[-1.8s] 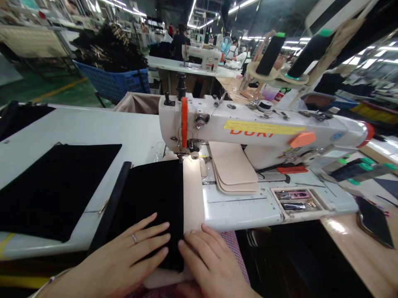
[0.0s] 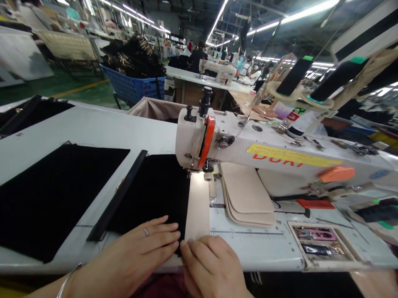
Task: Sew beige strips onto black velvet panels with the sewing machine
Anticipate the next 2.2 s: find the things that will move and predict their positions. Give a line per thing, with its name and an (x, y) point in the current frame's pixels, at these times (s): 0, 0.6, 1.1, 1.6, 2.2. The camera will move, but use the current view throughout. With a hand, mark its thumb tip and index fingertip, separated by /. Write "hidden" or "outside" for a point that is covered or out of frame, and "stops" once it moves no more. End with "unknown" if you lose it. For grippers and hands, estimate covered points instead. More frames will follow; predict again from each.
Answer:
black velvet panel with zipper: (150, 197) (156, 171) (159, 156) (161, 147) (160, 146)
beige rounded strip: (197, 207) (198, 189) (197, 180) (197, 175) (198, 175)
left hand: (159, 254)/(181, 250) (169, 218)/(184, 218) (175, 193)/(187, 194) (181, 180)/(187, 180) (179, 177)/(188, 179)
right hand: (191, 255)/(180, 246) (189, 225)/(183, 214) (190, 206)/(187, 195) (191, 192)/(189, 181) (191, 191)/(189, 182)

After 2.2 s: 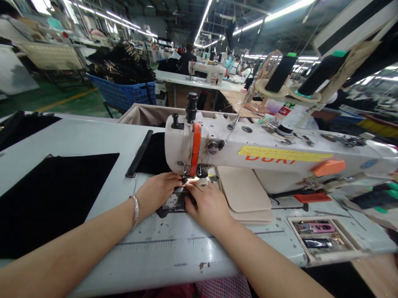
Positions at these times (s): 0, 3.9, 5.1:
black velvet panel with zipper: (53, 199) (59, 236) (146, 250)
beige rounded strip: (244, 189) (181, 251) (199, 252)
left hand: (175, 184)/(184, 185) (93, 153)/(103, 148) (178, 200)/(185, 193)
right hand: (188, 198)/(186, 188) (186, 209)/(183, 194) (182, 213)/(181, 194)

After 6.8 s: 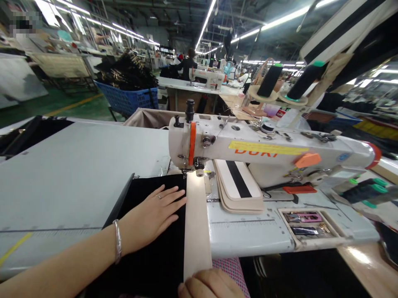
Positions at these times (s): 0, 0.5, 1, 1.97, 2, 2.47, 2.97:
black velvet panel with zipper: (149, 236) (151, 220) (151, 203) (155, 170) (155, 168) (157, 156) (157, 151)
beige rounded strip: (197, 228) (195, 218) (194, 204) (195, 184) (195, 182) (193, 176) (193, 175)
left hand: (177, 215)/(191, 200) (177, 200)/(189, 190) (170, 255)/(179, 257) (173, 204)/(182, 205) (173, 203)/(182, 204) (176, 185)/(183, 187) (177, 176)/(183, 179)

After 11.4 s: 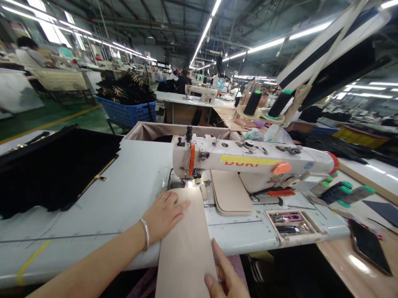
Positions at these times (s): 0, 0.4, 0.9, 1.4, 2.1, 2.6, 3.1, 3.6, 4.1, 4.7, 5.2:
beige rounded strip with striped face: (185, 242) (182, 235) (183, 232) (182, 232) (182, 229) (184, 234) (184, 234) (195, 238) (197, 240) (197, 241) (198, 236)
black velvet panel with zipper: hidden hidden hidden hidden (67, 162) (123, 244) (89, 211) (150, 244) (154, 238) (159, 238) (155, 232)
left hand: (183, 213)/(191, 203) (181, 202)/(187, 195) (181, 198)/(188, 192) (181, 198)/(188, 192) (75, 170)/(70, 168) (151, 198)/(152, 195) (116, 161)/(119, 162) (180, 188)/(179, 189) (180, 184)/(179, 185) (180, 198)/(184, 193) (174, 235)/(185, 215)
right hand: (206, 269)/(209, 238) (201, 259)/(205, 236) (200, 251)/(205, 232) (204, 253)/(205, 230) (187, 209)/(180, 197) (185, 208)/(181, 195) (185, 208)/(182, 194) (185, 207)/(183, 191) (182, 208)/(183, 190) (184, 209)/(185, 191) (186, 232)/(185, 213)

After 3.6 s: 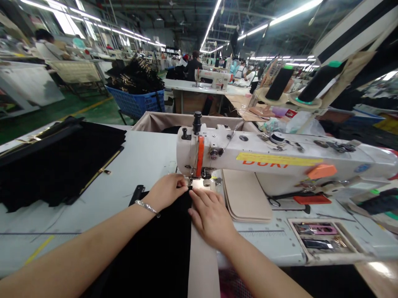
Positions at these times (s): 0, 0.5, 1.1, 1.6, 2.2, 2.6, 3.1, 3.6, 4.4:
beige rounded strip with striped face: (202, 248) (204, 250) (205, 251) (205, 247) (203, 239) (203, 237) (202, 222) (202, 206) (202, 189)
black velvet panel with zipper: (152, 248) (156, 244) (161, 244) (157, 239) (156, 230) (155, 234) (157, 216) (161, 194) (162, 171)
left hand: (186, 186)/(185, 187) (186, 182)/(186, 182) (186, 198)/(191, 193) (179, 242)/(191, 219) (154, 294)/(178, 292) (184, 238)/(197, 218) (181, 234)/(195, 222) (173, 242)/(190, 242) (181, 203)/(190, 203)
right hand: (191, 210)/(190, 191) (188, 211)/(190, 189) (191, 211)/(192, 191) (191, 240)/(191, 218) outside/(188, 270) (197, 292)/(188, 282) (198, 272)/(188, 256) (197, 247)/(190, 236) (195, 216)/(191, 204)

